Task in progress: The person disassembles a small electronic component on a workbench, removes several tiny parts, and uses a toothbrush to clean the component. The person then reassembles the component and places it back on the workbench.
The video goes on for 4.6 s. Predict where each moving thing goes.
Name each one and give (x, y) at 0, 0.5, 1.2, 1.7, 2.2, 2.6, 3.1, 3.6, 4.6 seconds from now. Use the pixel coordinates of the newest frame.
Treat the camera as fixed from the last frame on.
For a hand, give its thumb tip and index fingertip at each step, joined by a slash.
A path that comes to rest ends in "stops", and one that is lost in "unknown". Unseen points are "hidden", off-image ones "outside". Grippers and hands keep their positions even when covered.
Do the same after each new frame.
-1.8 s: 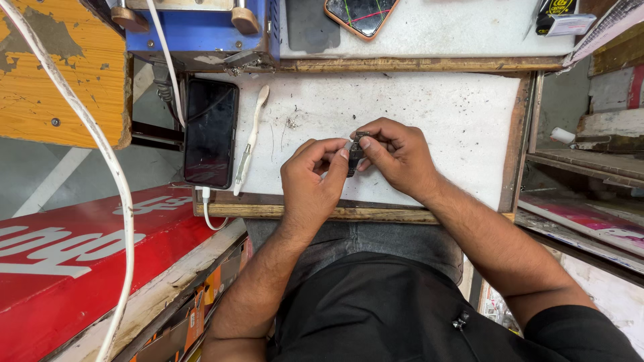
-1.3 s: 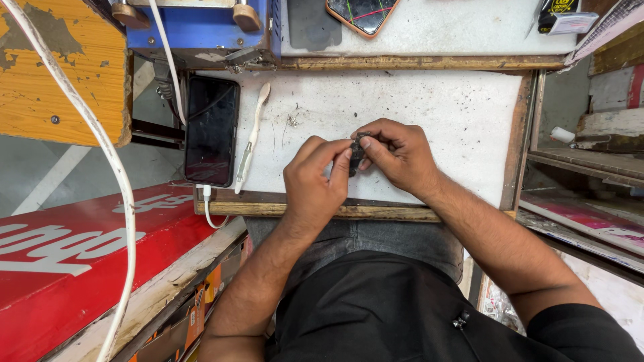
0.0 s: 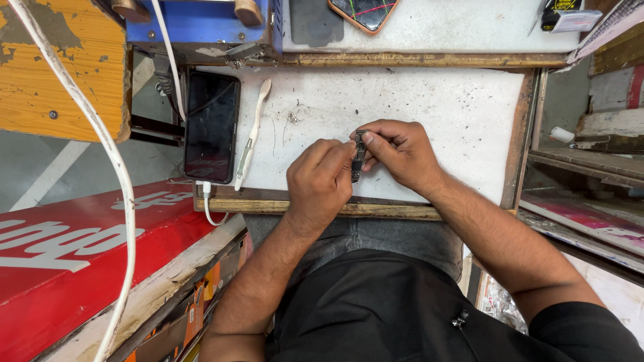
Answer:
small narrow phone circuit board: (358, 156) (357, 141) (349, 147) (353, 153) (345, 142) (350, 148) (340, 151) (268, 149) (337, 142)
left hand: (351, 150)/(352, 144) (358, 158)/(346, 144) (352, 150)/(346, 147) (353, 155)/(352, 160) (347, 149)/(341, 148) (351, 154)/(345, 151) (341, 155)/(339, 157) (270, 153)/(267, 153) (337, 150)/(336, 143)
right hand: (367, 138)/(355, 138) (369, 128)/(354, 127) (361, 137)/(360, 131) (364, 141)/(365, 140) (355, 138)/(358, 131) (359, 143)/(360, 138) (363, 141)/(364, 138) (358, 135)/(364, 143) (345, 146)/(336, 139)

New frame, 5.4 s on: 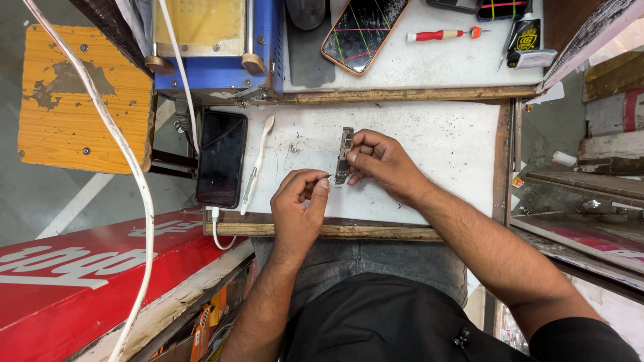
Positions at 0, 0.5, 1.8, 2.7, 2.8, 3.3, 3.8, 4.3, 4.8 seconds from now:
small narrow phone circuit board: (344, 156) (345, 160) (367, 146) (363, 152) (364, 152) (360, 145) (362, 151) stops
small metal blade: (327, 177) (326, 174) hidden (324, 177) (325, 178) (329, 176) (342, 176) hidden hidden
left hand: (326, 181)/(326, 174) (325, 180)/(325, 172) (313, 179)/(320, 168) (322, 181)/(321, 171) (322, 182)/(322, 172) (327, 181)/(327, 173) (341, 178)/(343, 172) (337, 174)/(339, 166) (338, 175)/(338, 165)
right hand: (351, 156)/(349, 154) (351, 160)/(345, 156) (379, 132)/(341, 131) (370, 149)/(359, 148) (373, 148)/(360, 147) (358, 153)/(354, 139) (357, 160)/(356, 142) (358, 159)/(361, 146) (360, 160)/(363, 147)

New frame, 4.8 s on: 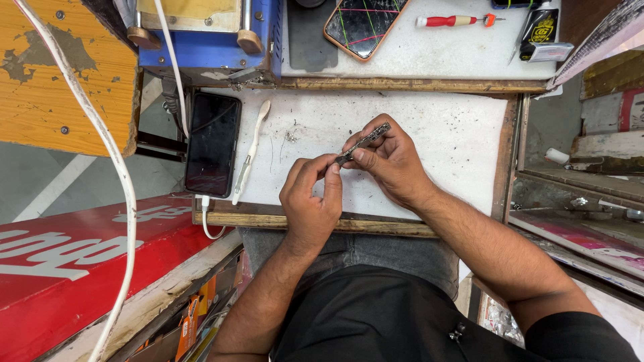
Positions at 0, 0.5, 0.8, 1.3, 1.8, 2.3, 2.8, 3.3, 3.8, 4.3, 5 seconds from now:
small narrow phone circuit board: (363, 144) (366, 144) (364, 146) (366, 151) (360, 149) (355, 147) (355, 147) (346, 151) (346, 153) (354, 153) (361, 153)
small metal blade: hidden hidden hidden hidden hidden hidden hidden (335, 160) (339, 160) (338, 166) (336, 175)
left hand: (335, 166)/(336, 156) (334, 163)/(334, 154) (339, 168)/(340, 159) (339, 168)/(336, 159) (337, 168)/(339, 157) (333, 166)/(332, 155) (333, 165)/(334, 154) (330, 163)/(332, 153) (332, 163)/(333, 155) (342, 167)/(344, 163) (329, 177)/(331, 170)
right hand: (359, 151)/(362, 137) (357, 151)/(364, 140) (359, 157)/(362, 143) (358, 160)/(364, 147) (357, 161)/(352, 144) (354, 157)/(344, 134) (353, 154)/(343, 135) (348, 160)/(337, 132) (350, 158)/(338, 140) (357, 156)/(346, 146) (367, 151)/(347, 145)

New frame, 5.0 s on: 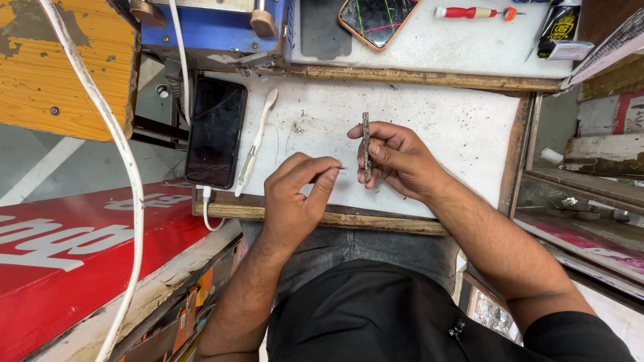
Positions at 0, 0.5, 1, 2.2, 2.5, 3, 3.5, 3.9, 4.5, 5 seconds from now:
small narrow phone circuit board: (366, 147) (370, 157) (369, 162) (364, 163) (372, 155) (367, 152) (366, 154) (367, 156) (368, 145) (370, 144)
small metal blade: (341, 168) (357, 172) (367, 176) (360, 176) (359, 176) (355, 175) (354, 175) (357, 178) (357, 170) (346, 161)
left hand: (334, 171)/(336, 163) (358, 179)/(358, 161) (362, 183)/(367, 172) (358, 179)/(361, 175) (355, 181)/(359, 171) (351, 181)/(355, 171) (349, 180)/(356, 172) (355, 183)/(357, 177) (353, 177)/(357, 171) (345, 168)/(346, 159)
right hand: (373, 145)/(352, 138) (378, 153)/(352, 143) (376, 159)/(357, 155) (368, 161)/(358, 160) (379, 153)/(367, 150) (367, 166)/(365, 147) (365, 168)/(362, 148) (363, 170)/(362, 152) (363, 162)/(364, 145) (364, 157)/(369, 143)

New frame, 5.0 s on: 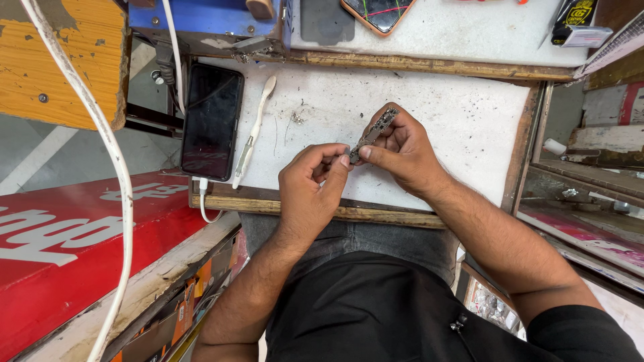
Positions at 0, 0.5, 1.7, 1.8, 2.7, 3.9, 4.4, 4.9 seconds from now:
small metal blade: (347, 152) (348, 149) (340, 146) (327, 141) (349, 148) hidden (356, 159) (354, 162)
left hand: (346, 160)/(348, 150) (345, 155)/(346, 146) (342, 152)/(346, 138) (332, 148)/(334, 134) (345, 157)/(340, 152) (359, 156)/(349, 158) (355, 162)/(353, 169) (353, 163)/(343, 163)
right hand: (366, 148)/(372, 133) (362, 150)/(374, 138) (361, 149)/(374, 138) (364, 147)/(369, 130) (365, 144)/(368, 131) (371, 148)/(380, 132) (373, 154)/(380, 140) (369, 160)/(375, 147)

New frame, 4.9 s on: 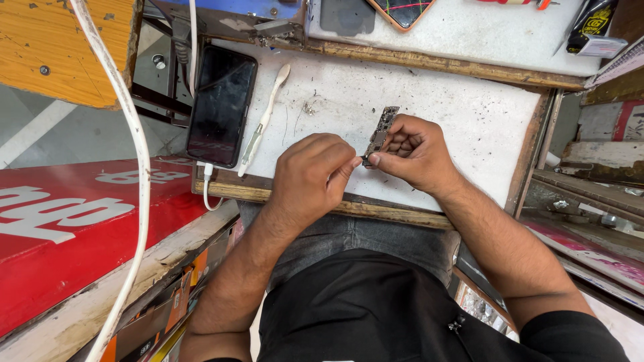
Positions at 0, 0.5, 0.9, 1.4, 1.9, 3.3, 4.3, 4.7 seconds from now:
small narrow phone circuit board: (380, 136) (370, 123) (366, 119) (366, 115) (369, 114) (369, 120) (376, 123) (377, 123)
small metal blade: (361, 158) (340, 141) (343, 139) (346, 136) (350, 134) (358, 143) stops
left hand: (360, 158)/(350, 158) (336, 143)/(332, 136) (353, 141)/(348, 131) (356, 132)/(352, 124) (342, 137)/(349, 118) (352, 143)/(354, 148) (360, 143)/(359, 150) (358, 144)/(357, 151)
right hand: (374, 157)/(380, 145) (374, 142)/(372, 129) (369, 135)/(368, 121) (369, 131)/(366, 121) (374, 127)/(371, 120) (371, 135)/(370, 128) (372, 143)/(381, 137) (375, 141)/(381, 135)

